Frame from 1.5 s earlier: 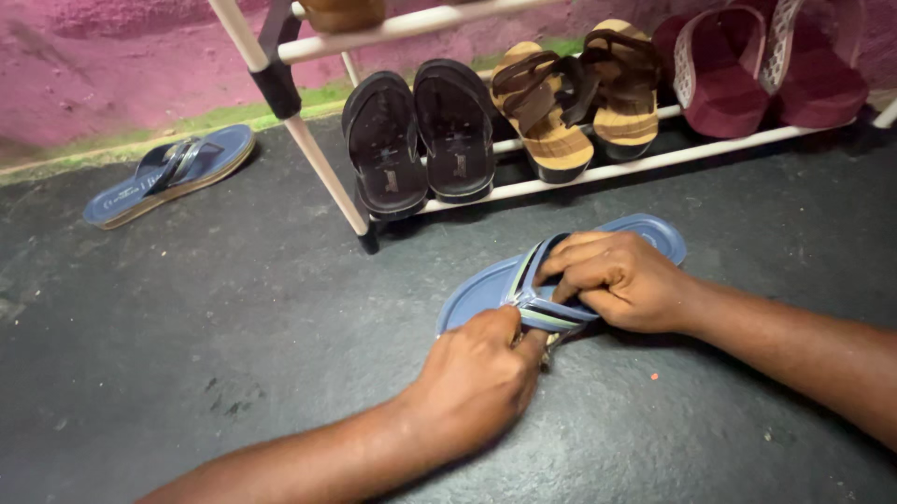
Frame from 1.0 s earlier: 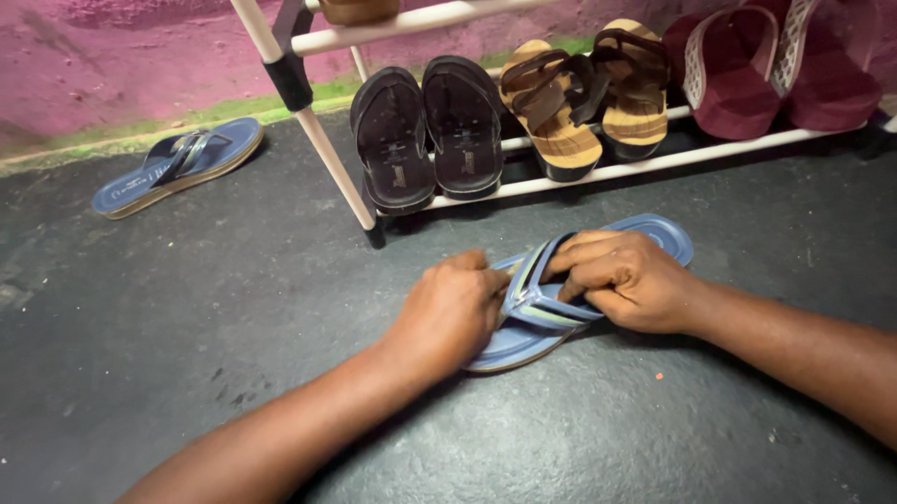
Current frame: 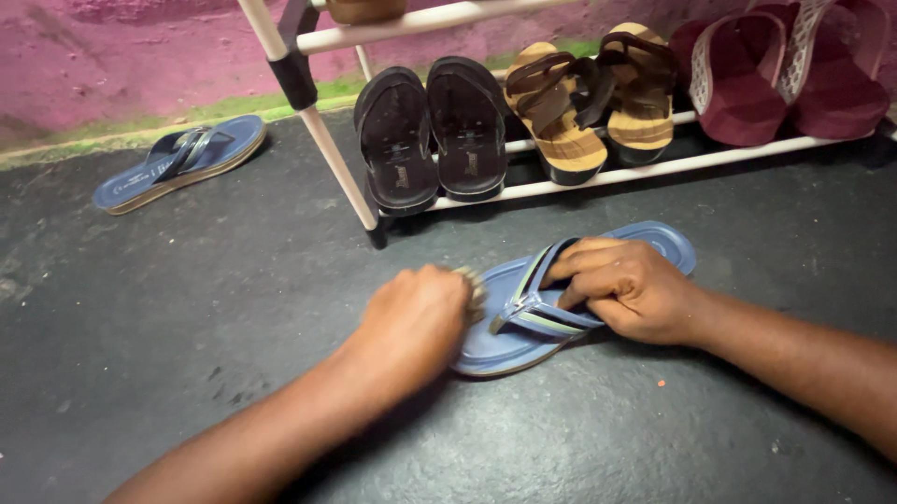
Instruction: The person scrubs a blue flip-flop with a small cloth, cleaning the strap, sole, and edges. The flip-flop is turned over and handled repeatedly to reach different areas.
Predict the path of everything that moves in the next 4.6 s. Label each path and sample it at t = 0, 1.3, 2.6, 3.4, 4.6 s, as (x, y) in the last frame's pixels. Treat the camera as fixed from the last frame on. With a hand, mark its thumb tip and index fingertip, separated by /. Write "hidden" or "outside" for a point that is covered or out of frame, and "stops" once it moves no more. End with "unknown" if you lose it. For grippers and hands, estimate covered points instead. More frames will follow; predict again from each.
blue flip-flop: (568, 297) (566, 297) (555, 299) (578, 300) (594, 328)
small yellowish cloth: (472, 293) (496, 269) (578, 262) (553, 282) (567, 307)
left hand: (449, 310)/(447, 315) (488, 286)/(496, 277) (493, 276)/(487, 242) (542, 349)/(534, 252) (582, 421)/(596, 426)
right hand: (595, 299)/(568, 302) (593, 302)/(569, 306) (589, 276)/(571, 232) (589, 296)/(538, 284) (590, 342)/(554, 326)

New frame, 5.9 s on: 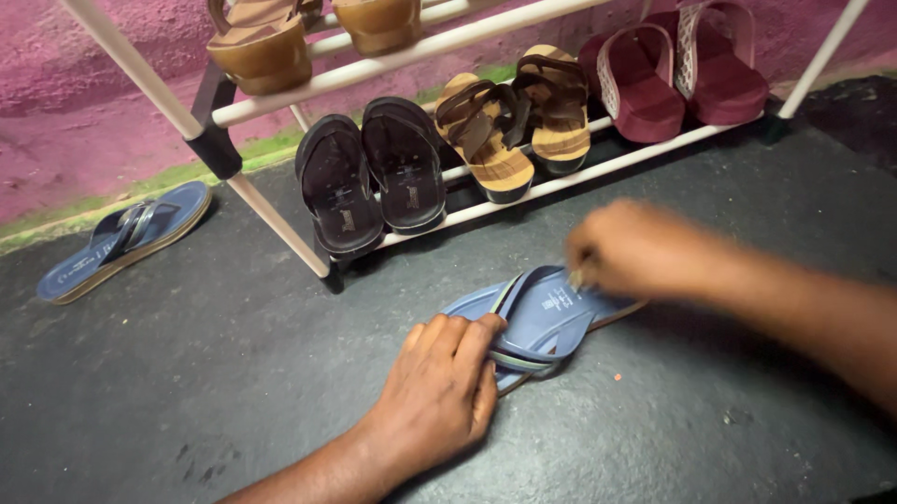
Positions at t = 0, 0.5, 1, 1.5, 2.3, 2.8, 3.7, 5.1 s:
small yellowish cloth: (579, 276) (585, 278) (596, 281) (636, 308) (548, 325) (526, 267) (493, 338) (508, 283)
left hand: (488, 368)/(496, 323) (487, 373)/(497, 325) (485, 373)/(495, 322) (485, 371)/(456, 282) (485, 363)/(469, 302) (476, 365)/(479, 325) (483, 356)/(472, 313) (479, 366)/(471, 325)
right hand: (586, 279)/(579, 270) (585, 286)/(577, 275) (587, 285)/(574, 272) (629, 310)/(619, 312) (540, 334)/(526, 322) (527, 273)/(523, 261) (516, 336)/(496, 310) (525, 312)/(514, 299)

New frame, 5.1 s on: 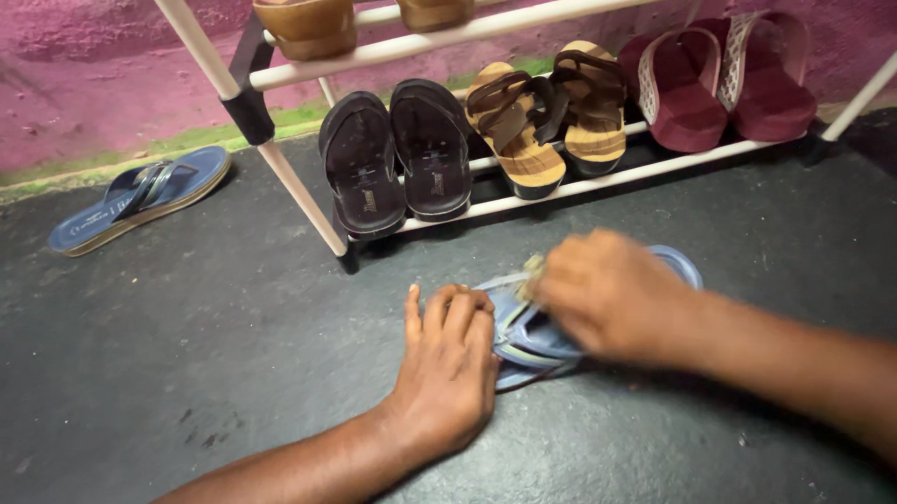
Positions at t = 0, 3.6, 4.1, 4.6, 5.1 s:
blue flip-flop: (143, 199) (143, 199) (143, 199) (143, 199) (302, 167)
small yellowish cloth: (533, 277) outside outside hidden hidden
right hand: (548, 309)/(537, 294) outside (556, 237)/(568, 96) (391, 220)/(384, 144) (333, 238)/(352, 162)

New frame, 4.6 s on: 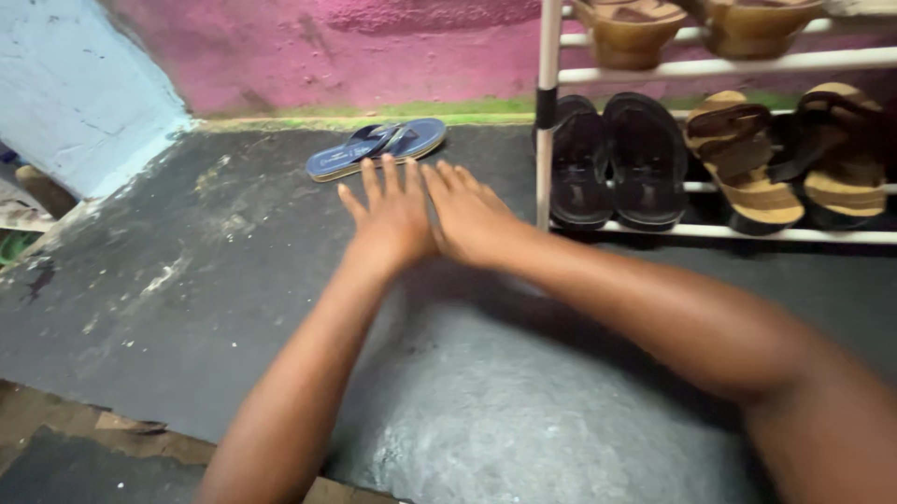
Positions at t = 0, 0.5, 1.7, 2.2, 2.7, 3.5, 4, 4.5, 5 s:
blue flip-flop: (376, 148) (350, 179) (483, 338) (533, 322) (534, 319) (554, 310) (556, 315) (544, 302) (553, 296)
small yellowish cloth: hidden hidden (635, 313) (621, 290) (569, 306) (567, 284) (563, 294) (616, 305) (616, 297)
left hand: (438, 232)/(406, 158) (370, 209)/(357, 169) (518, 388)/(519, 318) (508, 417)/(471, 321) (515, 415)/(492, 323) (525, 407)/(507, 323) (528, 408)/(505, 322) (521, 384)/(485, 313) (527, 378)/(491, 304)
right hand: (435, 224)/(432, 161) (378, 241)/(397, 177) (637, 319)/(631, 278) (643, 321)/(613, 280) (599, 321)/(584, 309) (589, 306)/(576, 290) (599, 319)/(576, 299) (624, 303)/(616, 294) (614, 302)/(608, 292)

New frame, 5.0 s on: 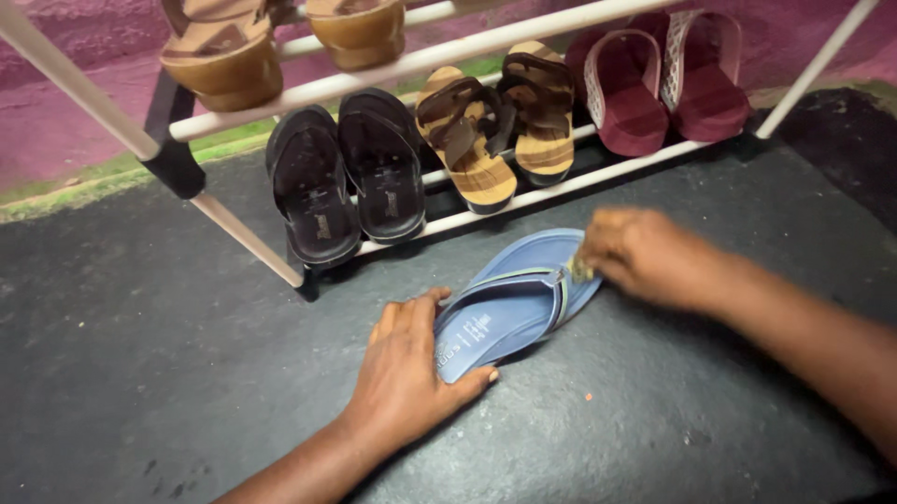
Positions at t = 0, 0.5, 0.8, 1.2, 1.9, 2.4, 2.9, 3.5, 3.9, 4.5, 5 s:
blue flip-flop: (505, 304) (508, 303) (507, 304) (507, 308) (523, 309) (533, 319) (530, 324) (535, 318) (538, 316) (522, 301) (517, 296)
small yellowish cloth: (580, 267) (564, 301) (570, 298) (571, 298) (597, 265) (569, 255) (545, 265) (589, 259) (584, 250) (595, 248) (549, 311)
left hand: (490, 375)/(441, 293) (490, 377)/(444, 298) (491, 376)/(444, 297) (492, 377)/(444, 300) (496, 385)/(457, 302) (502, 398)/(463, 304) (503, 399)/(461, 309) (506, 399)/(462, 311) (508, 393)/(461, 309) (499, 376)/(452, 304) (499, 381)/(501, 331)
right hand: (579, 273)/(571, 262) (573, 287)/(576, 278) (579, 281)/(584, 268) (580, 279)/(581, 268) (606, 258)/(598, 249) (581, 277)/(559, 268) (583, 286)/(540, 271) (601, 271)/(565, 255) (594, 272)/(574, 257) (607, 244)/(609, 230) (564, 328)/(557, 315)

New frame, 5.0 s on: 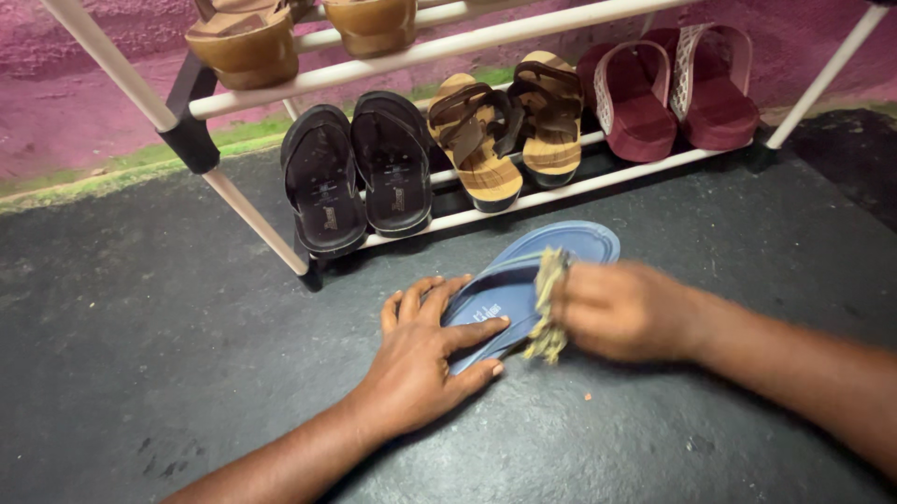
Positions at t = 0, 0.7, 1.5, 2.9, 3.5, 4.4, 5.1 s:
blue flip-flop: (519, 291) (509, 294) (522, 301) (500, 293) (495, 283) (484, 296) (481, 297)
small yellowish cloth: (549, 305) (553, 235) (516, 288) (554, 254) (501, 294) (467, 287) (413, 298)
left hand: (498, 374)/(502, 325) (492, 374)/(500, 324) (493, 387)/(501, 341) (489, 373)/(476, 313) (512, 396)/(529, 324) (506, 439)/(465, 304) (474, 443)/(420, 316)
right hand: (564, 323)/(557, 310) (568, 273)/(555, 262) (544, 329)/(525, 308) (577, 286)/(552, 267) (534, 318)/(526, 295) (541, 297)/(537, 238) (533, 297)/(535, 236)

